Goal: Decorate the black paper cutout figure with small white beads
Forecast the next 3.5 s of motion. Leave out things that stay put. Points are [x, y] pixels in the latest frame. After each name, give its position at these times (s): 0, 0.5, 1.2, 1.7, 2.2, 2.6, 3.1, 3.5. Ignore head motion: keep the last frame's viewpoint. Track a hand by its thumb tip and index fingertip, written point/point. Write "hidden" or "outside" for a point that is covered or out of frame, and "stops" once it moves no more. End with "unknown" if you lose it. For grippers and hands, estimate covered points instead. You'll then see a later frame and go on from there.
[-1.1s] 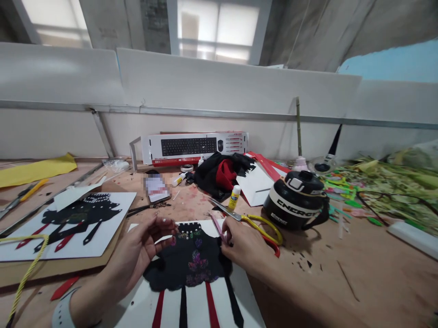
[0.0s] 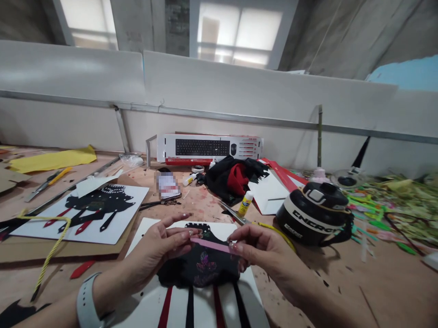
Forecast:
pink tweezers: [212, 245] [223, 289] [256, 264] [246, 273] [244, 272] [246, 277] [251, 262] [208, 219]
small piece of white bead strip: [193, 233] [206, 260] [215, 250] [210, 255] [207, 255] [207, 256] [214, 246] [184, 221]
left hand: [192, 231]/[186, 211] [206, 261]/[204, 239] [204, 263]/[207, 246] [206, 265]/[209, 251] [207, 270]/[211, 258] [208, 268]/[211, 255] [213, 282]/[218, 272] [213, 292]/[222, 286]
right hand: [231, 243]/[230, 240] [219, 306]/[209, 288] [225, 260]/[220, 248] [217, 267]/[211, 254] [219, 269]/[212, 259] [218, 270]/[211, 262] [224, 259]/[217, 249] [189, 222]/[190, 219]

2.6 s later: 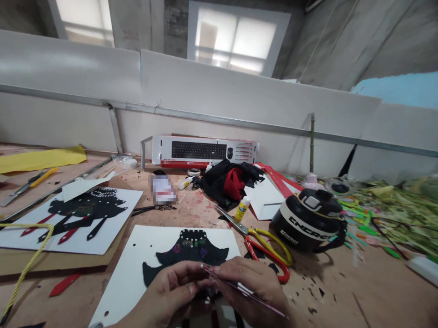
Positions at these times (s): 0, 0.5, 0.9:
pink tweezers: [246, 292] [251, 275] [205, 226]
small piece of white bead strip: [204, 268] [212, 257] [180, 229]
left hand: [205, 282]/[208, 267] [211, 298]/[216, 285] [211, 309]/[220, 300]
right hand: [216, 283]/[209, 276] [223, 270]/[216, 260] [185, 230]/[186, 227]

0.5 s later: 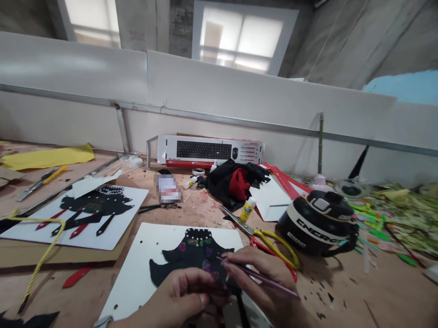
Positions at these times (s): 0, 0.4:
pink tweezers: [259, 276] [211, 226]
small piece of white bead strip: [219, 257] [187, 228]
left hand: [218, 298]/[222, 285] [218, 309]/[226, 301]
right hand: [230, 271]/[223, 261] [191, 229]/[192, 226]

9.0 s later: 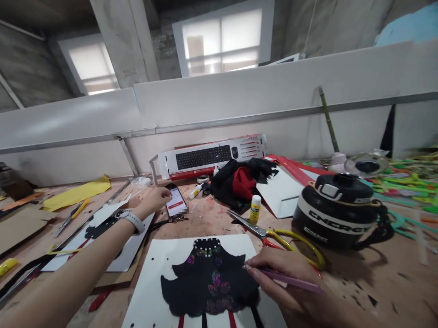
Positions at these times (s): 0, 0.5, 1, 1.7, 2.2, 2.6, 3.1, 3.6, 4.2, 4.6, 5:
pink tweezers: [283, 278] [281, 286] [279, 285] [283, 281] [281, 286] [281, 287] [279, 263] [245, 223] [237, 210] [249, 238] [252, 264]
clear plastic sheet with white beads: hidden hidden hidden hidden hidden hidden hidden [208, 224] [211, 209] [207, 218] [200, 247]
right hand: [254, 269]/[247, 272] [252, 276]/[246, 278] [251, 278]/[246, 280] [252, 270]/[248, 274] [251, 275]/[245, 277] [250, 277]/[246, 278] [253, 248]/[240, 243] [228, 225]/[234, 215] [217, 206]/[228, 194] [221, 234]/[236, 214] [222, 260]/[233, 241]

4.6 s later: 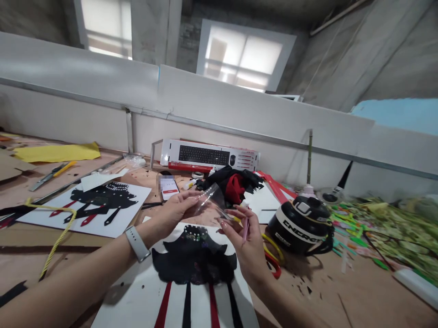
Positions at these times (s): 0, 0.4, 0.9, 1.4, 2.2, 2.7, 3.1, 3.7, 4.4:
pink tweezers: [245, 228] [243, 247] [260, 249] [255, 251] [249, 254] [246, 260] [246, 253] [243, 255] [242, 258]
clear plastic sheet with white beads: [211, 206] [202, 228] [209, 243] [210, 249] [210, 252] [212, 257] [212, 262] stops
left hand: [203, 197]/[205, 194] [192, 209]/[192, 204] [208, 227]/[207, 227] [215, 235]/[215, 236] [211, 235]/[210, 233] [219, 250]/[213, 256] [215, 256]/[216, 261] [214, 255]/[216, 257] [212, 254]/[214, 254]
right hand: [224, 220]/[236, 208] [220, 240]/[228, 229] [253, 235]/[240, 220] unknown

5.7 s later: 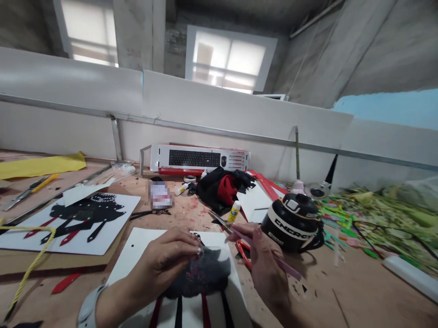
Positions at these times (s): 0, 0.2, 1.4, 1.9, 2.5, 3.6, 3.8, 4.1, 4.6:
red and yellow handled scissors: [237, 236] [237, 236] [237, 236] [237, 236] [237, 236] [235, 237] [235, 227] [224, 232] [217, 235]
pink tweezers: [268, 254] [253, 258] [244, 254] [245, 253] [238, 264] [241, 270] [241, 270] [241, 270] hidden
clear plastic sheet with white beads: [209, 264] [207, 268] [206, 270] [205, 271] [195, 260] [193, 255] [190, 255] [191, 246] [182, 245]
left hand: [192, 256]/[205, 256] [191, 264]/[209, 261] [194, 269]/[210, 265] [195, 259]/[206, 260] [187, 233]/[185, 234] [180, 224]/[178, 225] [178, 226]/[178, 225] [177, 221]/[176, 223] [173, 213]/[173, 216]
right hand: [251, 227]/[231, 227] [230, 239]/[220, 248] [219, 242]/[217, 249] [222, 232]/[219, 239] [242, 247]/[222, 247] [247, 248]/[250, 245] [245, 236]/[248, 239] [226, 248]/[234, 246] [222, 250]/[225, 234]

